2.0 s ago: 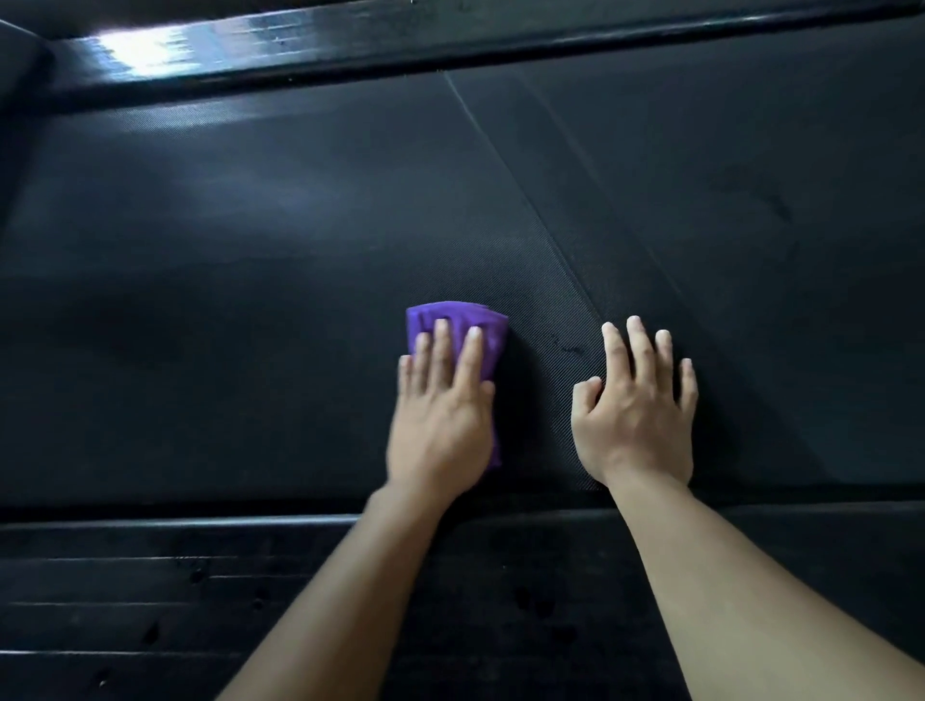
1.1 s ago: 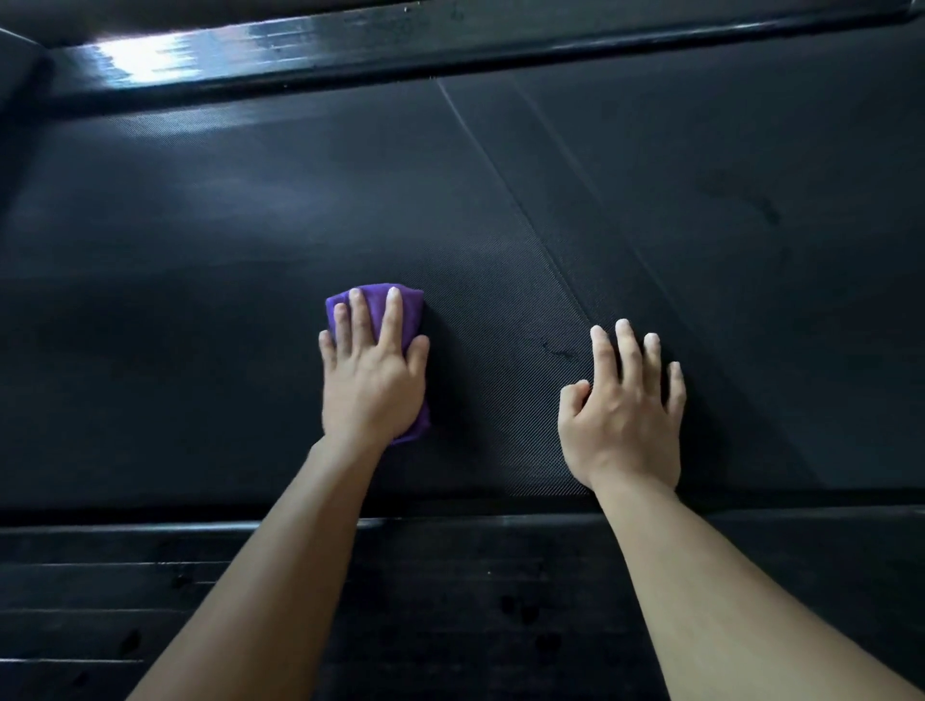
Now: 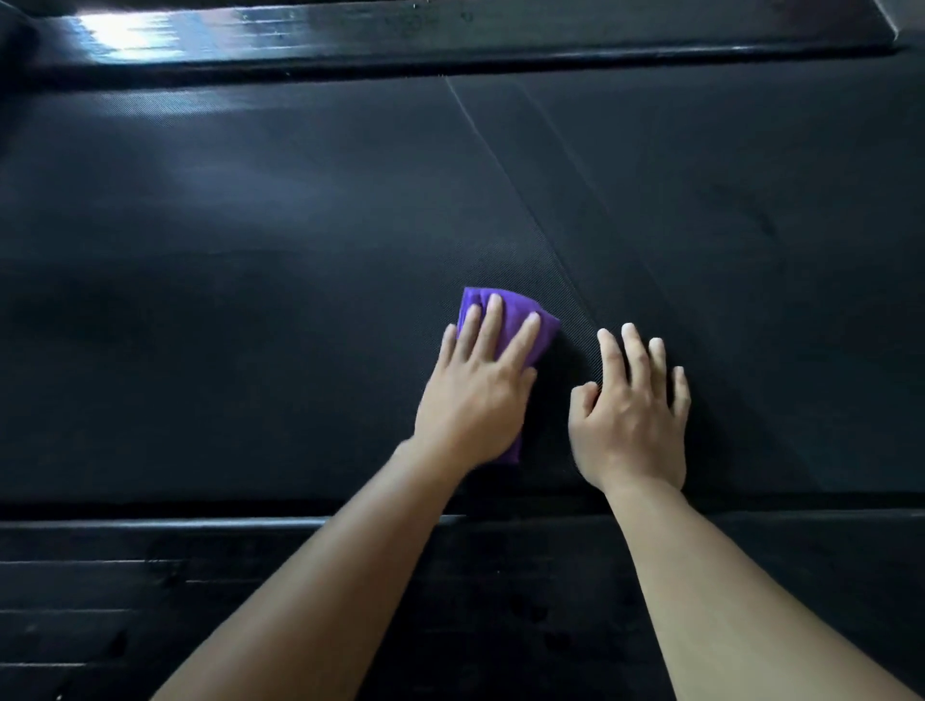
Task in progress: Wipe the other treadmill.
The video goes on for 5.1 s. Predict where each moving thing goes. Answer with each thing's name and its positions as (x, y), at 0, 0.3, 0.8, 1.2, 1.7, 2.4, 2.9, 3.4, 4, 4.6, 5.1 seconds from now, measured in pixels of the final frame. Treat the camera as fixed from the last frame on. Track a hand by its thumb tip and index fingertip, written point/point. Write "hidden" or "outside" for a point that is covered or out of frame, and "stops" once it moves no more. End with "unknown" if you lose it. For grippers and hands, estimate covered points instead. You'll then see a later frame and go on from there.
purple cleaning cloth: (499, 367) (383, 394) (554, 303) (463, 389) (569, 285) (470, 317) (530, 407) (542, 284) (592, 339) (604, 403) (620, 273)
left hand: (528, 370)/(525, 317) (412, 392)/(403, 340) (582, 301)/(570, 254) (489, 391)/(475, 342) (598, 282)/(583, 234) (500, 312)/(477, 267) (552, 413)/(543, 361) (570, 279)/(549, 236) (623, 334)/(603, 284) (637, 406)/(617, 350) (650, 271)/(634, 227)
right hand: (596, 387)/(609, 333) (595, 387)/(611, 335) (697, 361)/(702, 319) stops

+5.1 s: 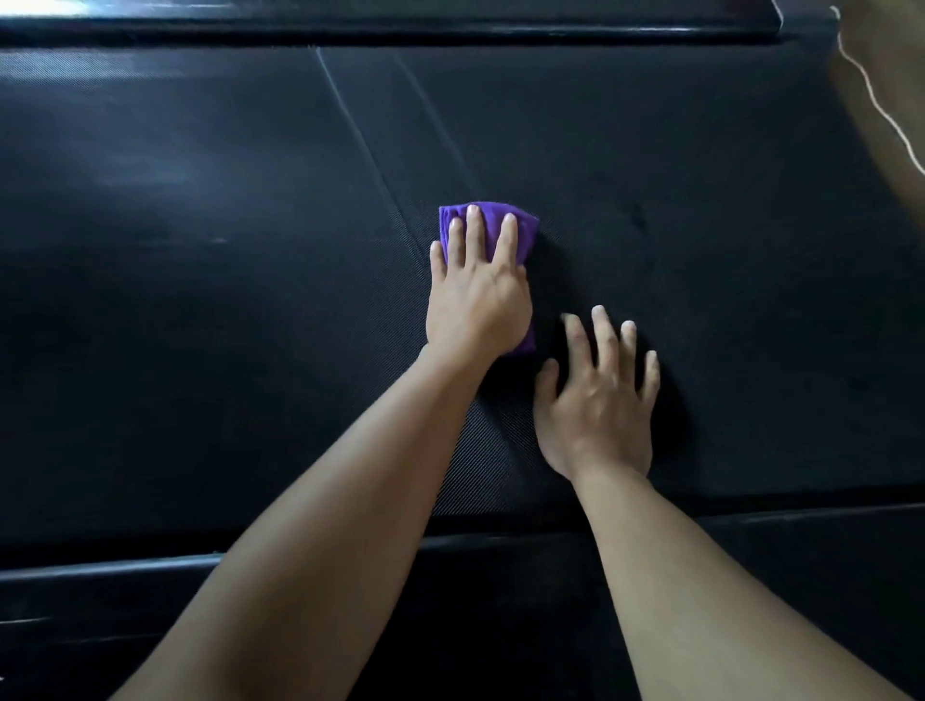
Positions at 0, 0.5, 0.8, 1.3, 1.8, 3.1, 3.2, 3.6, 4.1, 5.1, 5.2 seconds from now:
purple cleaning cloth: (487, 270) (348, 405) (313, 308) (284, 396) (174, 311) (152, 155) (181, 129) (360, 176) (175, 139) (274, 174) (303, 202)
left hand: (514, 269)/(500, 220) (381, 409)/(367, 353) (345, 301)/(315, 254) (308, 398)/(306, 340) (198, 292)/(176, 243) (172, 136)/(149, 98) (199, 108)/(176, 74) (377, 177)/(388, 131) (197, 122)/(175, 81) (297, 163)/(286, 119) (325, 197)/(321, 148)
right hand: (555, 365)/(573, 317) (555, 362)/(572, 317) (553, 363)/(570, 319) (536, 370)/(542, 337) (388, 276)/(394, 236) (384, 260)/(397, 226) stops

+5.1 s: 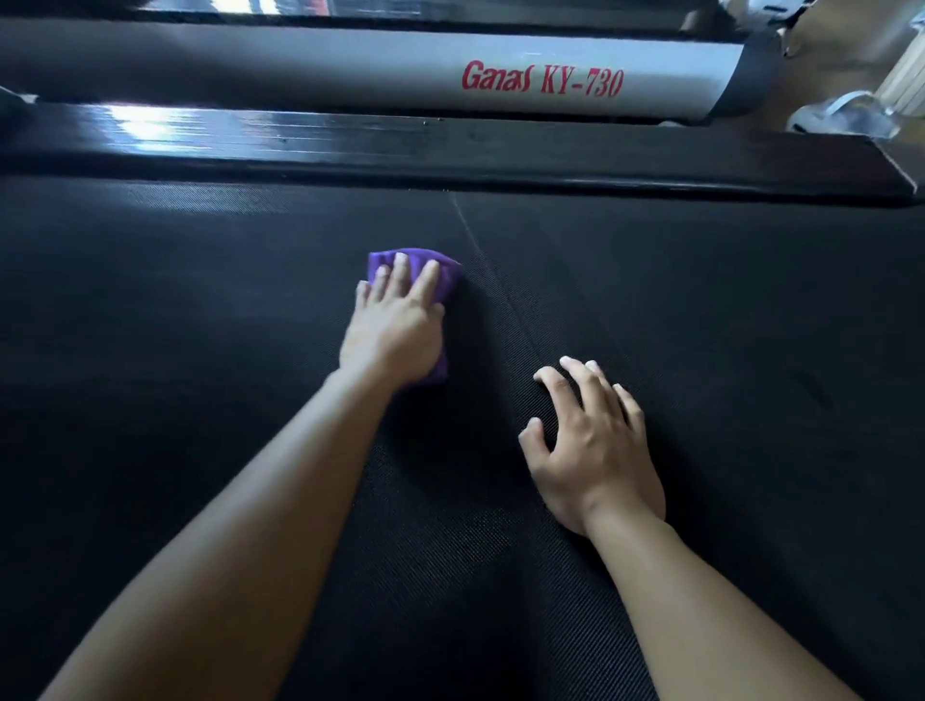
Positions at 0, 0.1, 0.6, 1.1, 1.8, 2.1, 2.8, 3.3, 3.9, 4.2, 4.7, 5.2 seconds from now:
purple cleaning cloth: (408, 311) (438, 343) (285, 358) (425, 498) (648, 496) (692, 645) (854, 503) (660, 486) (798, 648) (651, 477) (717, 656) (838, 553)
left hand: (435, 303)/(427, 260) (465, 341)/(463, 292) (314, 340)/(302, 294) (459, 510)/(465, 433) (697, 503)/(673, 425) (728, 673)/(724, 575) (903, 527)/(877, 456) (701, 482)/(676, 417) (845, 678)/(816, 583) (691, 476)/(667, 411) (767, 681)/(734, 575) (894, 557)/(861, 475)
right hand: (536, 421)/(539, 375) (535, 423)/(541, 375) (533, 422)/(538, 377) (537, 424)/(540, 378) (922, 600)/(907, 526) outside outside outside outside outside outside outside

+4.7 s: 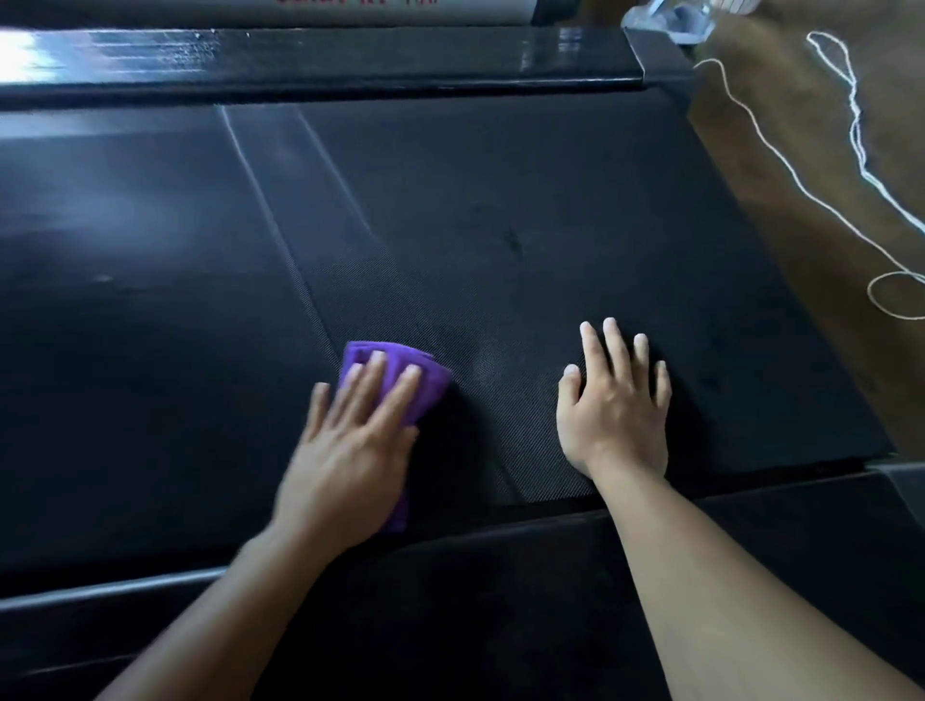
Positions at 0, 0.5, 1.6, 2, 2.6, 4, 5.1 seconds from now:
purple cleaning cloth: (379, 426) (488, 352) (698, 313) (615, 325) (743, 401) (642, 286) (351, 279)
left hand: (406, 433)/(406, 375) (520, 346)/(507, 293) (723, 321)/(743, 281) (644, 322)/(646, 278) (776, 415)/(781, 362) (673, 282)/(661, 239) (376, 266)/(356, 224)
right hand: (576, 368)/(593, 325) (728, 421)/(741, 378) (811, 461)/(822, 414) (816, 460)/(823, 414) (812, 464)/(843, 410) (814, 462)/(839, 412) (546, 311)/(559, 274)

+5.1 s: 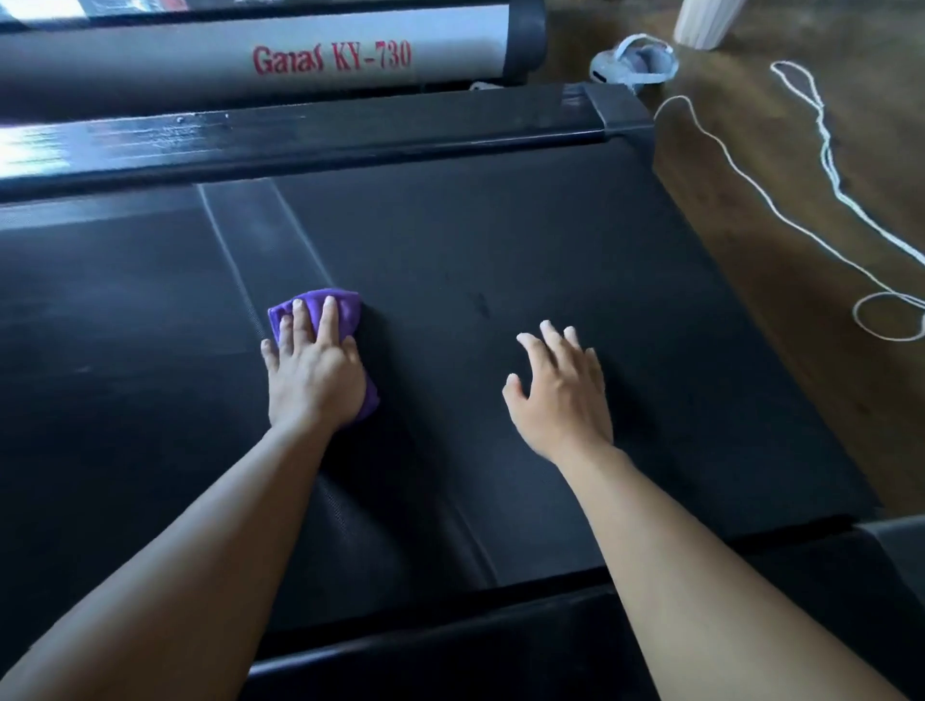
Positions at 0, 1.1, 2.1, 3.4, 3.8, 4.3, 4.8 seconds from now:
purple cleaning cloth: (321, 353) (292, 288) (272, 256) (427, 348) (386, 303) (533, 344) (507, 265)
left hand: (345, 339)/(324, 299) (309, 278)/(299, 242) (293, 244)/(278, 210) (451, 348)/(451, 299) (407, 291)/(394, 252) (552, 345)/(559, 299) (533, 257)/(523, 222)
right hand: (514, 375)/(526, 335) (512, 359)/(531, 319) (510, 359)/(530, 321) (513, 361)/(530, 323) (616, 355)/(623, 325) (661, 353)/(673, 319) (661, 351)/(682, 314)

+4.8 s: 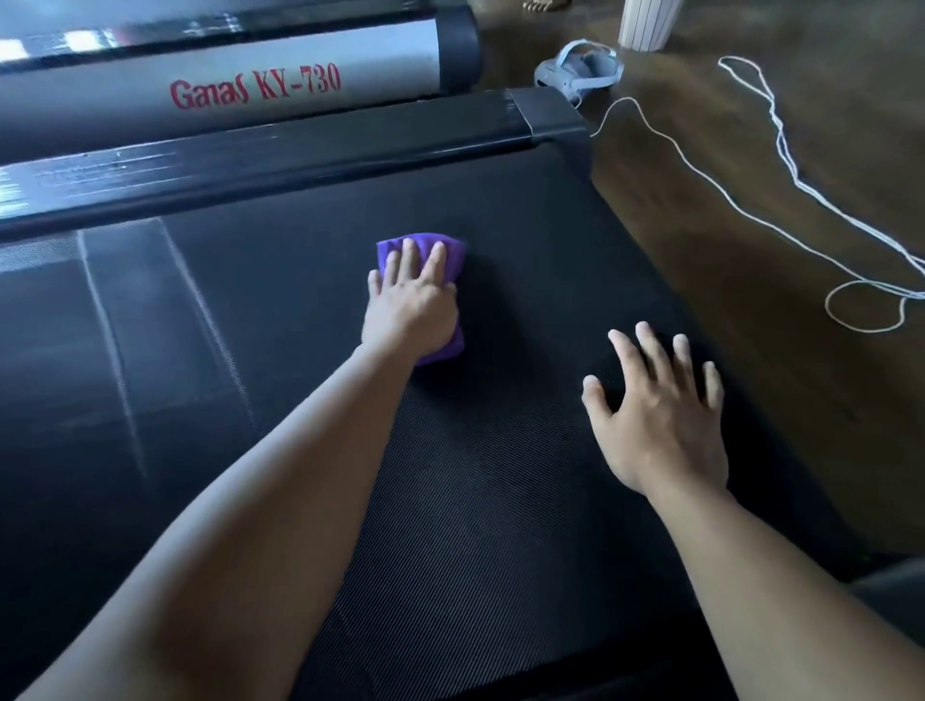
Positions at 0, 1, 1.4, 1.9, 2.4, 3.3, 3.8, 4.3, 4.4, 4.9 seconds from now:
purple cleaning cloth: (421, 292) (459, 226) (437, 303) (462, 213) (507, 283) (580, 276) (630, 473) (554, 391) (592, 378) (540, 519)
left hand: (446, 281)/(435, 242) (482, 218)/(477, 187) (459, 298)/(469, 256) (486, 203)/(477, 174) (525, 290)/(545, 252) (601, 278)/(625, 242) (654, 497)/(687, 442) (584, 393)/(599, 344) (624, 384)/(640, 333) (572, 526)/(584, 456)
right hand: (594, 380)/(617, 334) (594, 381)/(619, 335) (593, 378)/(617, 331) (592, 378)/(618, 330) (592, 376)/(615, 332) (603, 378)/(628, 337) (724, 550)/(745, 486) (780, 607)/(798, 541) (772, 602)/(797, 538) (774, 599)/(801, 537)

